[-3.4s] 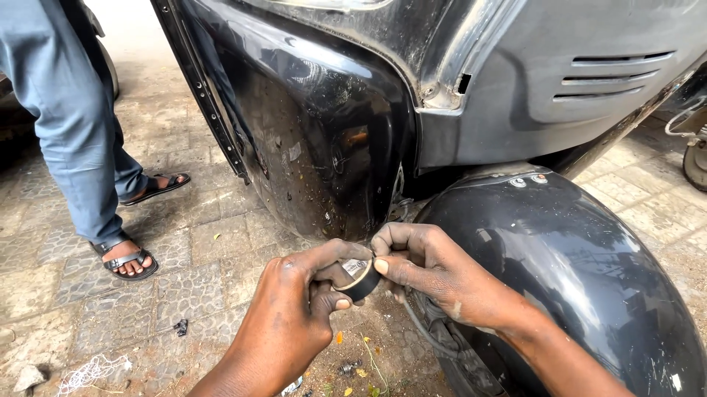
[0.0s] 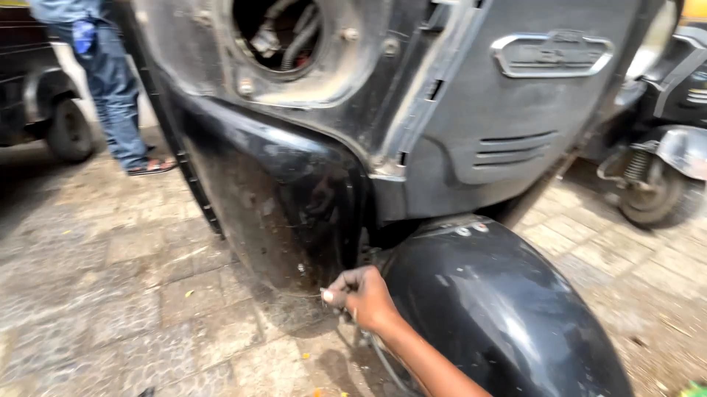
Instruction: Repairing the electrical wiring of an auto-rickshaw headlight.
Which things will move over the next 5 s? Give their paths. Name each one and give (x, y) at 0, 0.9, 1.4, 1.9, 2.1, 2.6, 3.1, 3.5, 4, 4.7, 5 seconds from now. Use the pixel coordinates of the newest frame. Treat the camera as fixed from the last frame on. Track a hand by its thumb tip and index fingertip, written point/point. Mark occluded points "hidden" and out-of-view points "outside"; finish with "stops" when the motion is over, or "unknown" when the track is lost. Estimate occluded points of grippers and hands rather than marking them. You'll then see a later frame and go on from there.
short strip of black tape: (326, 300) (315, 295) (328, 201) (290, 15) (282, 30) (285, 54) (317, 16) (320, 31) (310, 30) (306, 40) (310, 32)
headlight wire with connector: (265, 42) (265, 42) (265, 42) hidden hidden hidden outside outside (296, 9) (293, 16) (295, 7)
right hand: (344, 279)/(348, 284) (321, 298)/(321, 301) (332, 203)/(330, 208) outside/(296, 6) (285, 17)/(286, 23) (291, 52)/(294, 50) (320, 14)/(322, 12) (320, 22)/(323, 19) (325, 30)/(317, 40) (317, 24)/(313, 36) (318, 26)/(315, 33)

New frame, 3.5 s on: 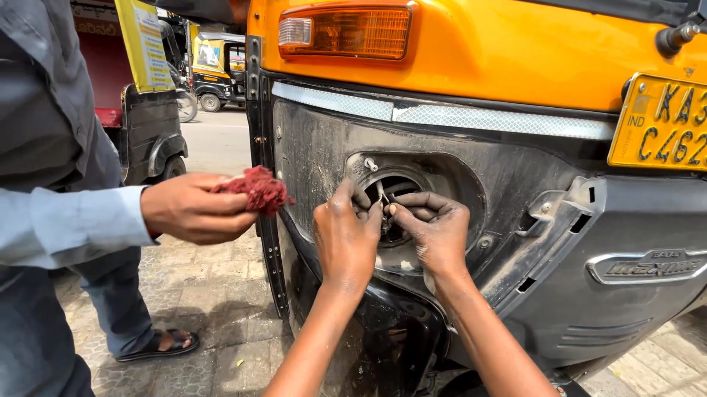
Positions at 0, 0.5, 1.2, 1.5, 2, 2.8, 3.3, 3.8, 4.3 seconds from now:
short strip of black tape: (388, 211) (380, 214) (375, 217) (379, 209) (378, 219) (378, 223) (374, 218) (367, 219) (368, 220)
headlight wire with connector: (383, 198) (374, 216) (370, 215) (373, 207) (373, 215) (371, 218) (370, 217) (363, 218) (364, 219)
left hand: (377, 207)/(370, 204) (360, 215)/(362, 206) (366, 233)/(366, 207) (376, 218)/(373, 206) (373, 224)/(369, 220) (371, 225)/(374, 225) (366, 233)/(363, 219) (358, 233)/(357, 218) (362, 221)/(360, 216)
right hand: (389, 206)/(392, 200) (393, 209)/(383, 211) (387, 209)/(381, 212) (387, 209)/(382, 208) (383, 218)/(380, 217) (384, 222)/(371, 223) (380, 210)/(381, 212) (377, 213)/(377, 211) (372, 214)/(371, 218)

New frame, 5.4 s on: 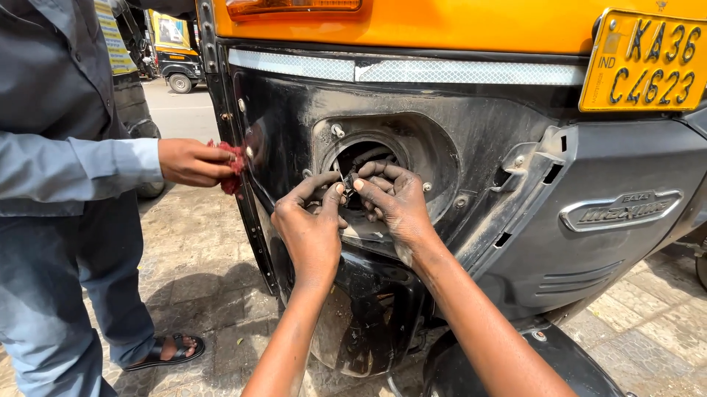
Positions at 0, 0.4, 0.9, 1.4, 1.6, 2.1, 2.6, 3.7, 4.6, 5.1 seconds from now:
headlight wire with connector: (344, 183) (343, 183) (343, 178) (341, 179) (340, 179) (345, 174) (350, 167) stops
left hand: (338, 183)/(338, 178) (344, 188)/(337, 184) (345, 183)/(345, 186) (342, 186)/(345, 188) (345, 189)/(344, 188) (352, 188)/(350, 189) (354, 185)/(354, 180) (357, 191)/(351, 199) (343, 184)/(341, 181) (345, 182)/(343, 172)
right hand: (353, 184)/(359, 175) (360, 178)/(360, 168) (360, 186)/(363, 164) (353, 190)/(359, 166) (349, 181)/(349, 171) (348, 177)/(354, 163) (353, 171)/(356, 163) (351, 173)/(355, 165) (364, 188)/(365, 166) (371, 193)/(382, 161)

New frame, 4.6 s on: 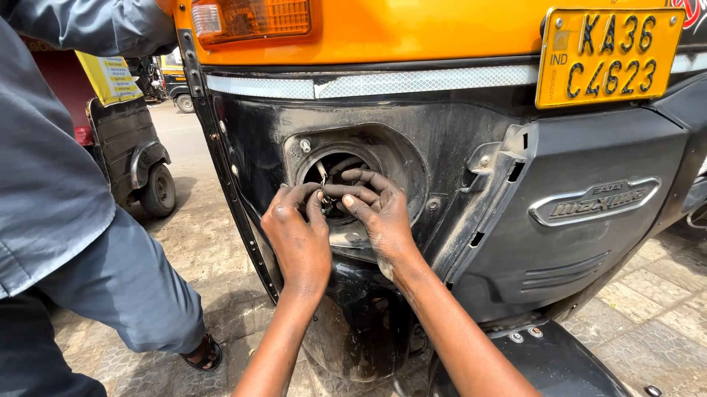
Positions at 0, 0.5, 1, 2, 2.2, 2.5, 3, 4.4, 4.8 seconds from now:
right hand: (340, 198)/(342, 176) (347, 202)/(356, 170) (342, 184)/(348, 162) (327, 194)/(326, 188) (332, 191)/(330, 192) (325, 194)/(325, 198) (334, 194)/(332, 191) (329, 208)/(326, 192) (346, 211)/(319, 194)

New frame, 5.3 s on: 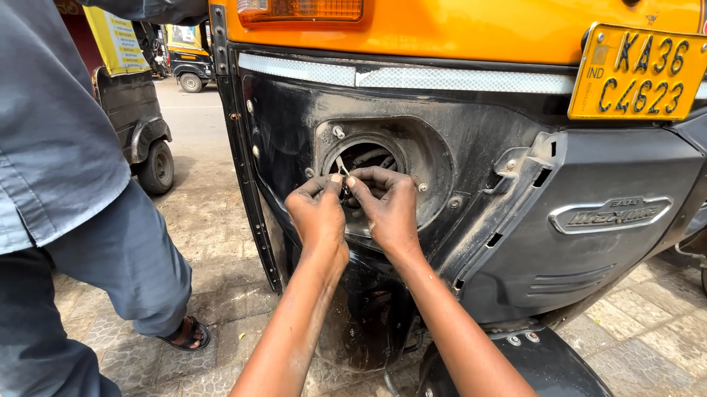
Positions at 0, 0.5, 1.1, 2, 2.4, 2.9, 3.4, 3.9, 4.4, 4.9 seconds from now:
short strip of black tape: (344, 182) (352, 178) (354, 182) (355, 183) (361, 180) (357, 183) (353, 188) (352, 179) stops
left hand: (336, 174)/(342, 179) (346, 184)/(350, 177) (341, 188)/(340, 188) (347, 188)/(349, 188) (356, 192)/(353, 190) (348, 177)/(357, 186) (349, 174)/(349, 177) (345, 175)/(342, 178) (343, 178)/(342, 182) (339, 178)/(345, 182)
right hand: (345, 180)/(344, 178) (354, 177)/(351, 177) (368, 172)/(361, 176) (360, 178)/(361, 179) (368, 172)/(364, 180) (360, 189)/(354, 181) (351, 196)/(348, 187) (349, 194)/(348, 184) (354, 166)/(350, 170) (351, 171)/(353, 169)

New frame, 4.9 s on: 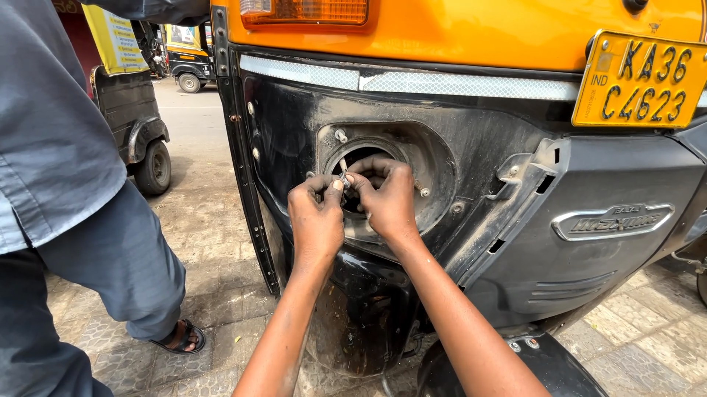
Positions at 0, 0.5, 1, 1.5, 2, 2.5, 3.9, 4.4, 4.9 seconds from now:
short strip of black tape: (346, 182) (346, 182) (354, 183) (354, 181) (355, 180) (361, 178) (351, 182) (348, 177) (350, 175)
left hand: (336, 179)/(342, 183) (342, 186)/(341, 186) (341, 187)/(343, 188) (351, 188)/(349, 188) (354, 189)/(356, 187) (353, 188)/(354, 187) (344, 180)/(350, 186) stops
right hand: (348, 172)/(350, 171) (349, 177)/(348, 177) (360, 179)/(350, 182) (361, 175)/(356, 174) (361, 176)/(360, 172) (371, 170)/(371, 174) (355, 167)/(349, 177) (351, 166)/(347, 179) (351, 169)/(349, 171)

